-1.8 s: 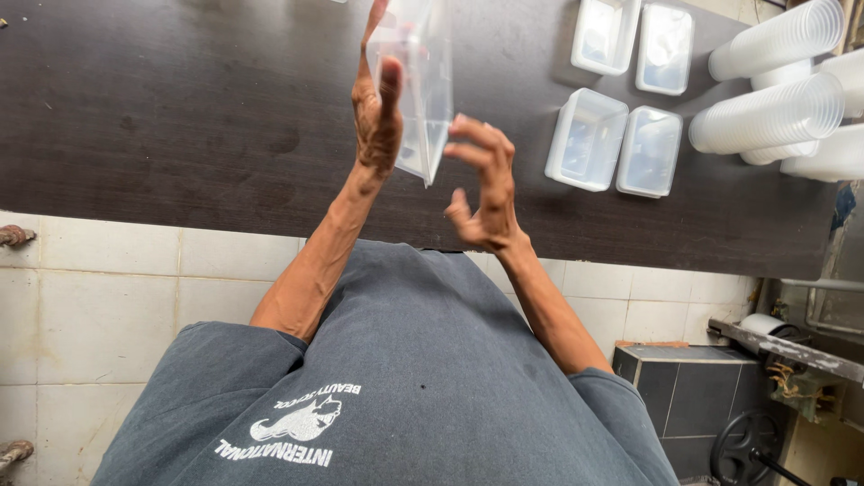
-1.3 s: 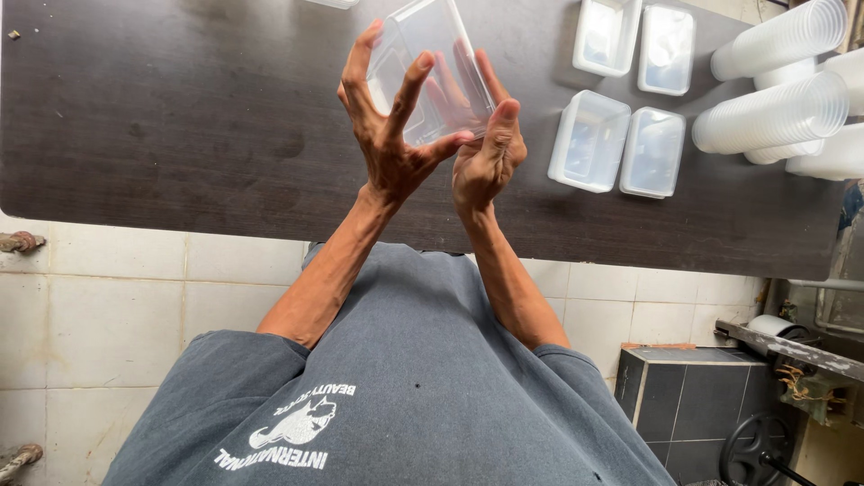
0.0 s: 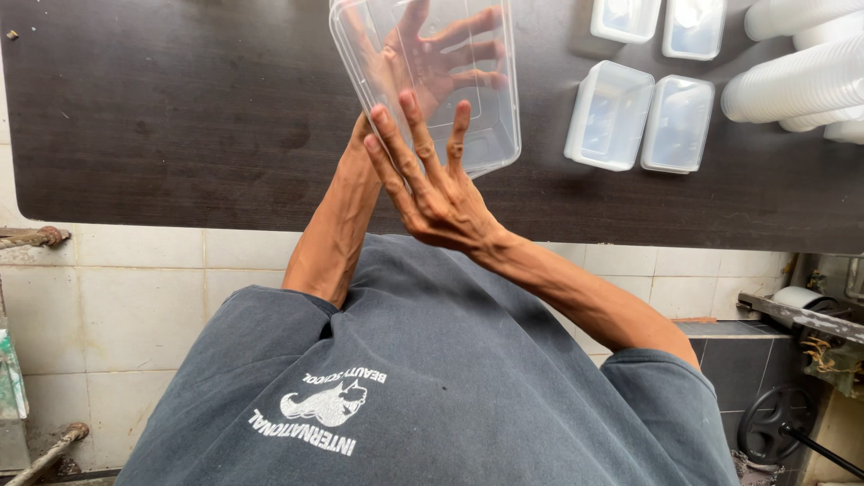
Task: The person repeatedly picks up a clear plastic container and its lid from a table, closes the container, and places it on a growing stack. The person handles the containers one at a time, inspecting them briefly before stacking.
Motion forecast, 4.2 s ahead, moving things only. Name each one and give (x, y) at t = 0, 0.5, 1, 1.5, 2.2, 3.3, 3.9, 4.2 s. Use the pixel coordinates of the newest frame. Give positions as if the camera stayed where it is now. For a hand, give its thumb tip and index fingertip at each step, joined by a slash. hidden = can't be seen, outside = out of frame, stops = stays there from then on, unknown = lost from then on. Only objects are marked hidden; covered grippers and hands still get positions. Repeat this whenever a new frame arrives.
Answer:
clear rectangular plastic container: (432, 74) (477, 100) (494, 132) (502, 145) (499, 127) (578, 82) (575, 83) (564, 63)
clear rectangular plastic lid: (423, 74) (543, 100) (607, 155) (674, 139) (661, 91) stops
left hand: (361, 40)/outside (430, 42)/(479, 31) (469, 71)/(512, 87) (503, 84)/(539, 107) (499, 69)/(534, 85) (560, 90)/(562, 48) (556, 92)/(550, 48) (481, 75)/(468, 43)
right hand: (403, 164)/(370, 134) (563, 169)/(572, 128) (630, 205)/(634, 183) (689, 174)/(687, 167) (677, 133)/(674, 132) (597, 117)/(622, 90) (595, 112)/(621, 81) (618, 84)/(639, 65)

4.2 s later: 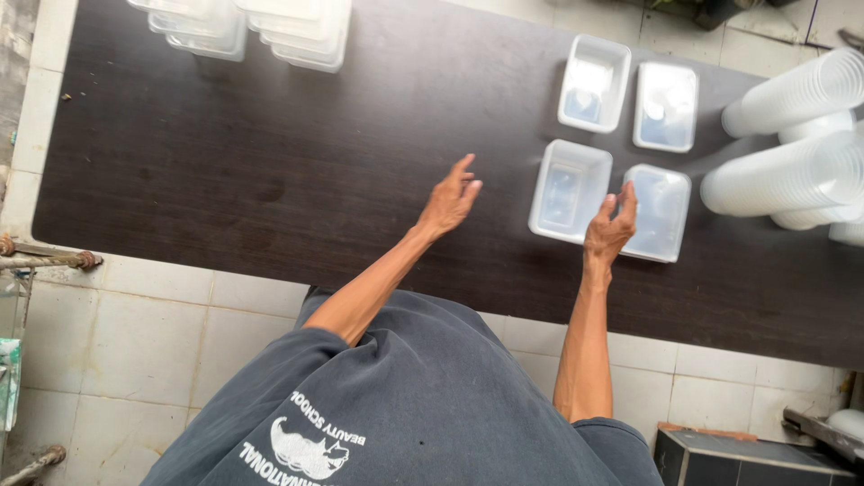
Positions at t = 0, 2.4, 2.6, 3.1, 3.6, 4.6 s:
clear rectangular plastic container: hidden outside (344, 6) (322, 38) (337, 82) (400, 101)
clear rectangular plastic lid: hidden outside outside (315, 5) (333, 60) (395, 74)
left hand: (476, 185)/(468, 157) (309, 32)/outside (304, 50)/outside (315, 76)/(278, 14) (342, 99)/(309, 15) (351, 146)/(334, 101)
right hand: (612, 197)/(633, 181) (433, 3)/outside (426, 38)/outside (387, 83)/(394, 13) (371, 72)/outside (439, 123)/(468, 43)

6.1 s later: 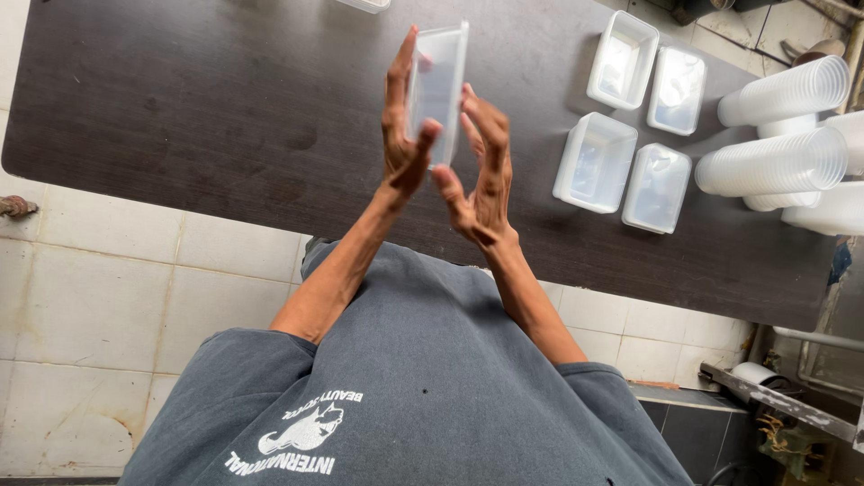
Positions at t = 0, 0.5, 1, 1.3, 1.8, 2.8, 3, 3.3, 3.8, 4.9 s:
clear rectangular plastic container: (432, 97) (463, 102) (481, 126) (491, 129) (510, 126) (609, 208) (633, 215) (664, 216) (649, 221) (692, 213)
clear rectangular plastic lid: (456, 94) (468, 101) (436, 122) (440, 122) (440, 128) (617, 227) (616, 233) (627, 232) (619, 201) (648, 196)
left hand: (435, 136)/(408, 46) (445, 143)/(411, 57) (360, 81)/(445, 74) (378, 70)/(468, 67) (390, 55)/(474, 68) (530, 128)/(559, 175) (546, 137)/(572, 184) (563, 142)/(586, 183) (543, 155)/(560, 193) (582, 175)/(572, 156)
right hand: (434, 172)/(464, 113) (477, 150)/(476, 103) (391, 214)/(383, 172) (400, 199)/(388, 167) (402, 210)/(390, 177) (647, 281)/(645, 261) (641, 279)/(636, 264) (644, 274)/(639, 262) (661, 221)/(651, 213) (624, 216)/(627, 198)

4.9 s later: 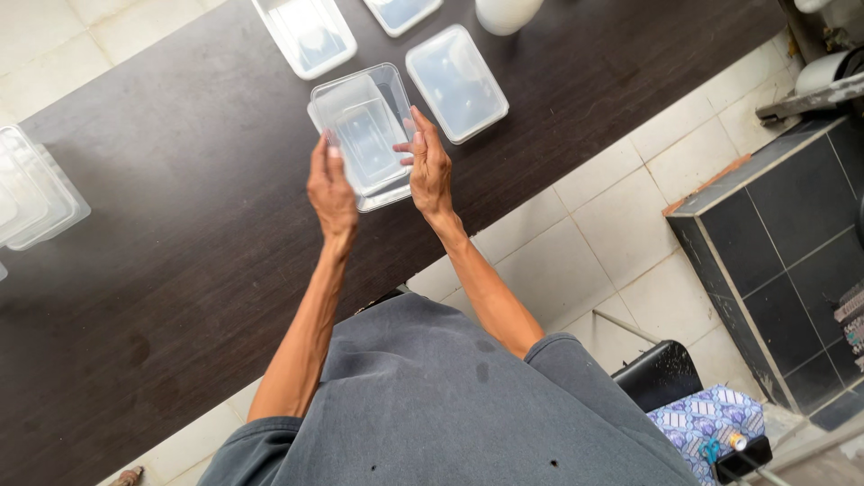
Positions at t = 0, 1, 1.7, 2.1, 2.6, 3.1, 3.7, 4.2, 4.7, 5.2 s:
clear rectangular plastic container: (367, 135) (358, 126) (141, 230) stops
clear rectangular plastic container: hidden hidden outside outside outside outside (6, 274) (62, 261) (76, 252) (83, 248)
clear rectangular plastic lid: hidden hidden outside outside outside outside outside (21, 253) (41, 243) (43, 240)
left hand: (331, 148)/(322, 130) (360, 142)/(326, 121) (31, 266)/outside outside outside outside (69, 261)/outside (111, 271)/(56, 256) (108, 278)/(43, 260) (94, 285)/(27, 263)
right hand: (419, 132)/(413, 106) (413, 112)/(412, 87) (59, 78)/(51, 48) outside outside (46, 193)/outside (82, 222)/(7, 223) (128, 223)/(67, 196) (168, 208)/(124, 159) (195, 216)/(192, 167)

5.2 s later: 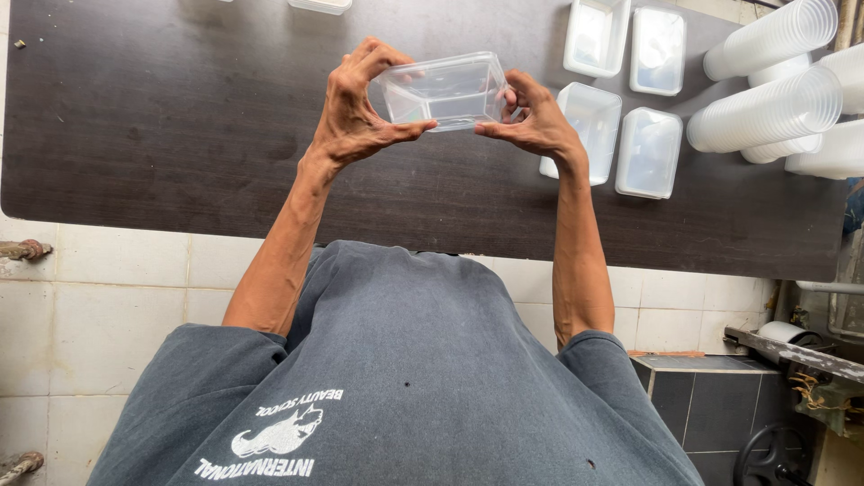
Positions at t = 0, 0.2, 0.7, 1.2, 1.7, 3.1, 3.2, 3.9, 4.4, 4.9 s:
clear rectangular plastic container: (443, 97) (445, 99) (435, 92) (454, 98) (480, 108) (434, 87) (430, 90) (386, 97) (384, 74) (404, 81)
clear rectangular plastic lid: (437, 70) (444, 70) (432, 73) (458, 73) (481, 81) (440, 69) (436, 75) (398, 98) (412, 73) (409, 91)
left hand: (438, 131)/(416, 75) (442, 130)/(417, 65) (433, 97)/(386, 12) (458, 122)/(436, 34) (437, 138)/(417, 44) (335, 77)/(389, 55) (330, 78)/(392, 57) (300, 70)/(375, 12) (409, 170)/(339, 29) (329, 171)/(323, 26)
right hand: (476, 134)/(495, 100) (469, 143)/(476, 96) (459, 157)/(464, 126) (469, 144)/(548, 49) (514, 145)/(587, 38) (460, 127)/(506, 68) (451, 133)/(494, 79) (418, 218)/(410, 155) (427, 160)/(432, 91) (319, 166)/(354, 90)

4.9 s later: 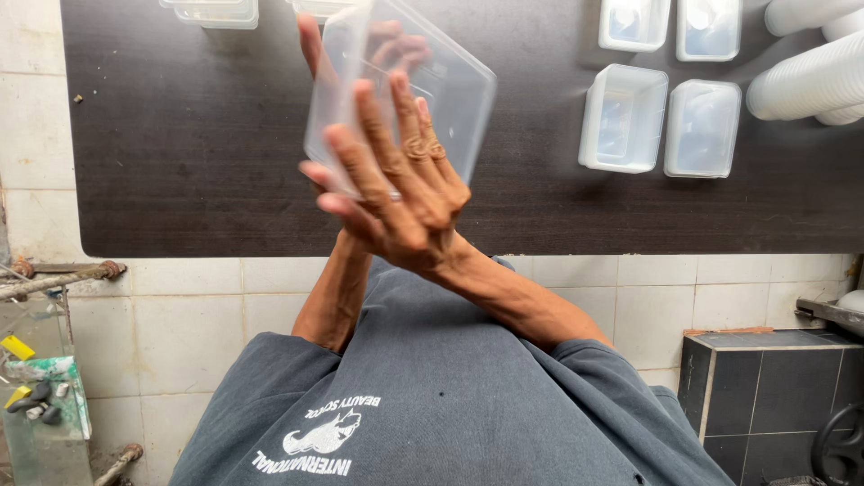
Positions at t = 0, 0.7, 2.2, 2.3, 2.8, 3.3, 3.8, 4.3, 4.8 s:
clear rectangular plastic container: (394, 105) (430, 141) (565, 175) (570, 168) (601, 158) (604, 116) (584, 124) stops
clear rectangular plastic lid: (410, 108) (425, 145) (655, 154) (652, 147) stops
left hand: (336, 200)/(316, 59) (356, 94)/(434, 68) (573, 120)/(607, 140) (573, 116)/(604, 133) (601, 105)/(580, 101) (599, 111)/(586, 75) (568, 127)/(573, 78) (624, 152)/(639, 119) (591, 130)/(596, 95)
right hand: (321, 200)/(339, 128) (394, 228)/(365, 193) (716, 168)/(720, 162) (729, 166)/(732, 160) (664, 166)/(671, 147) (640, 138)/(665, 112) (624, 134)/(638, 114) (633, 163)/(654, 142) (640, 158)/(659, 136)

